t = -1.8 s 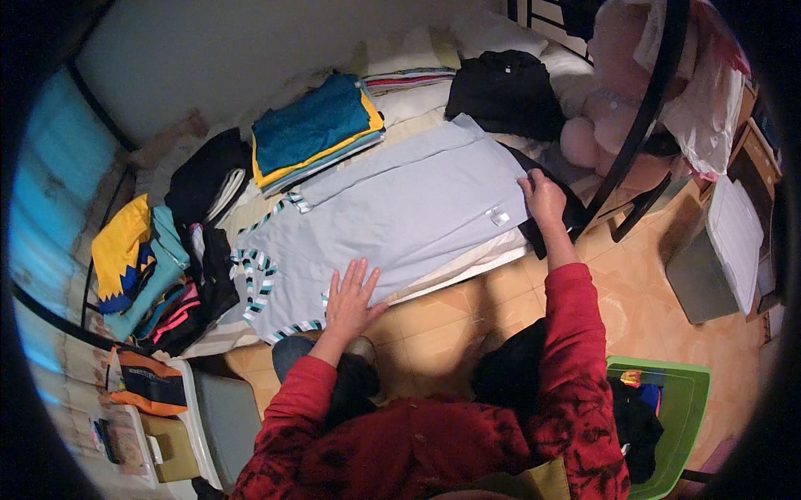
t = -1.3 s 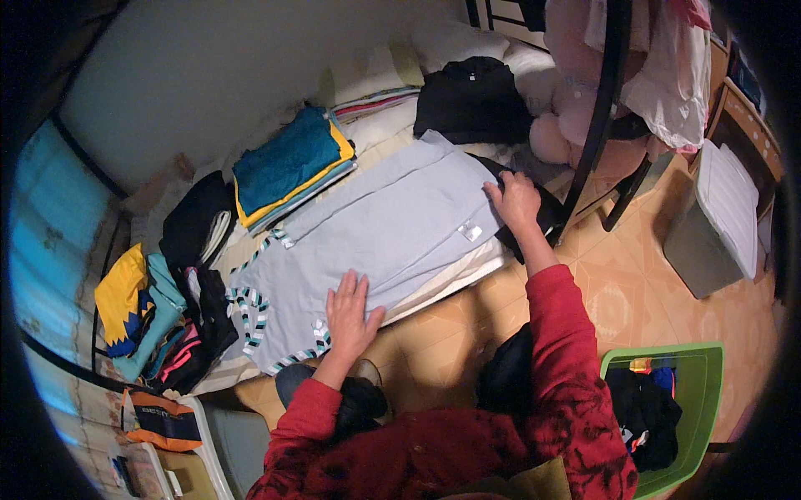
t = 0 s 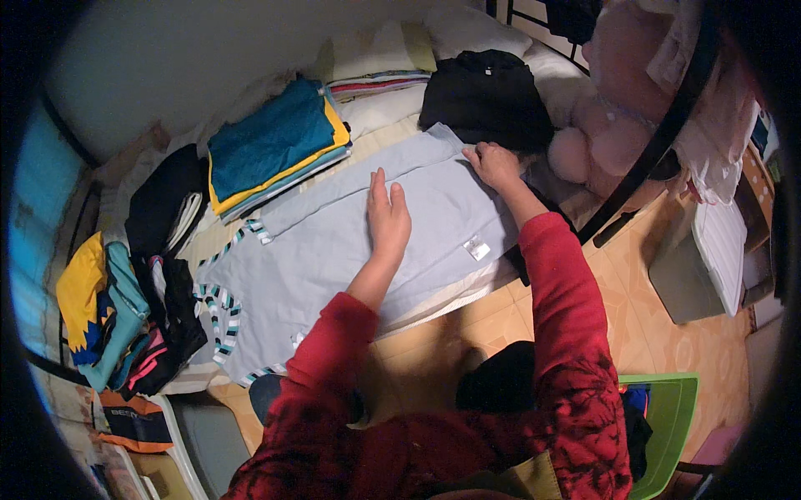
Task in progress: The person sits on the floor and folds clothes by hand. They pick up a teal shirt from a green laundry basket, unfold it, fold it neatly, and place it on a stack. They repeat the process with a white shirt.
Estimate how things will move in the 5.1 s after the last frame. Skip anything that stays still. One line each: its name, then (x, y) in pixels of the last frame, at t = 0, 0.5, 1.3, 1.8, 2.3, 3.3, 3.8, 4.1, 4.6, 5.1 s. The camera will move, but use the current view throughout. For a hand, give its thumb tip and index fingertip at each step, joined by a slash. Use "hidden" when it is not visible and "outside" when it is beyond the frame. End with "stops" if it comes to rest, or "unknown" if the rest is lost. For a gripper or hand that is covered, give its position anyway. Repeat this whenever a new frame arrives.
pale grey sleeveless jersey with striped trim: (350, 247) (350, 247) (350, 253) (326, 260) (306, 267) (316, 274) (323, 281) (323, 275) stops
left hand: (394, 187)/(379, 172) (381, 167)/(366, 165) (368, 175)/(366, 173) (360, 188)/(373, 172) (370, 194)/(383, 177) (356, 227)/(360, 223) (440, 291)/(433, 277) (436, 305)/(433, 288) (371, 304)/(369, 300) (377, 298)/(372, 290)
right hand: (464, 152)/(481, 154) (459, 153)/(476, 151) (455, 152)/(472, 149) (377, 170)/(386, 162) (338, 238)/(343, 219) (448, 245)/(458, 235) (440, 273)/(437, 258) (441, 298)/(434, 291) (417, 323)/(425, 292) (407, 315)/(408, 309)

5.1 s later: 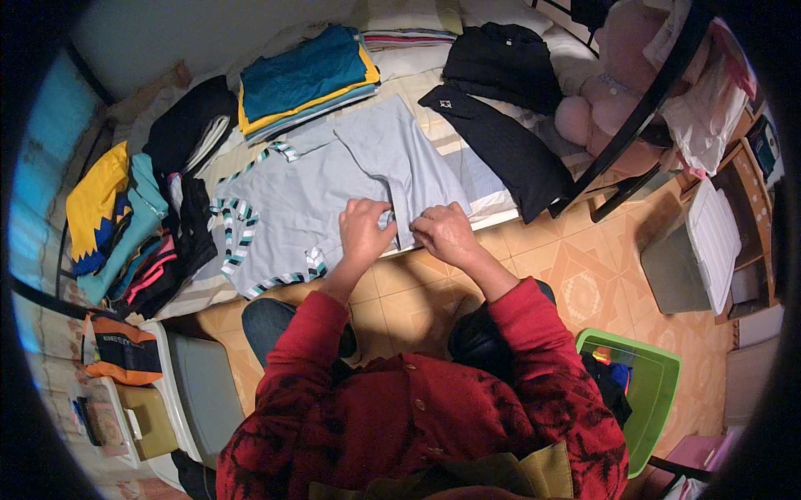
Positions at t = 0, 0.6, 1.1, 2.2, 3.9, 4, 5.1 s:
pale grey sleeveless jersey with striped trim: (340, 191) (344, 187) (341, 189) (350, 182) (337, 195) (339, 196) (362, 190)
left hand: (391, 217)/(387, 210) (383, 213)/(382, 212) (376, 189)/(374, 206) (337, 121)/(332, 124) (523, 489)/(564, 480) (513, 488)/(557, 481) (403, 109)/(410, 109)
right hand: (417, 235)/(419, 229) (399, 233)/(405, 220) (392, 247)/(399, 235) (405, 234)/(413, 222) (454, 178)/(469, 175) (453, 180)/(468, 177) (446, 205)/(458, 211)

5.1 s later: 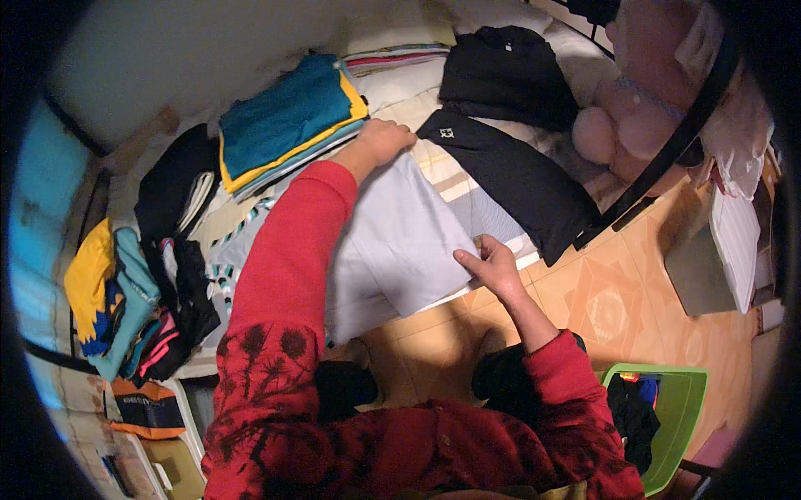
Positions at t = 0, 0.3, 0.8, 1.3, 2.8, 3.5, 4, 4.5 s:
pale grey sleeveless jersey with striped trim: (363, 244) (367, 243) (359, 238) (362, 234) (351, 247) (356, 244) (343, 246) (335, 246)
left hand: (399, 143)/(408, 142) (393, 144)/(399, 142) (376, 135)/(374, 134) (384, 129)/(385, 129) (332, 164)/(325, 184) (347, 155)/(342, 162) (315, 158)/(310, 165) (307, 165)/(293, 171)
right hand: (457, 254)/(471, 257) (459, 248)/(466, 257) (449, 253)/(452, 252) (453, 253)/(456, 249) (433, 270)/(437, 261) (421, 272)/(430, 271) (375, 304)/(381, 300) (359, 309)/(365, 304)

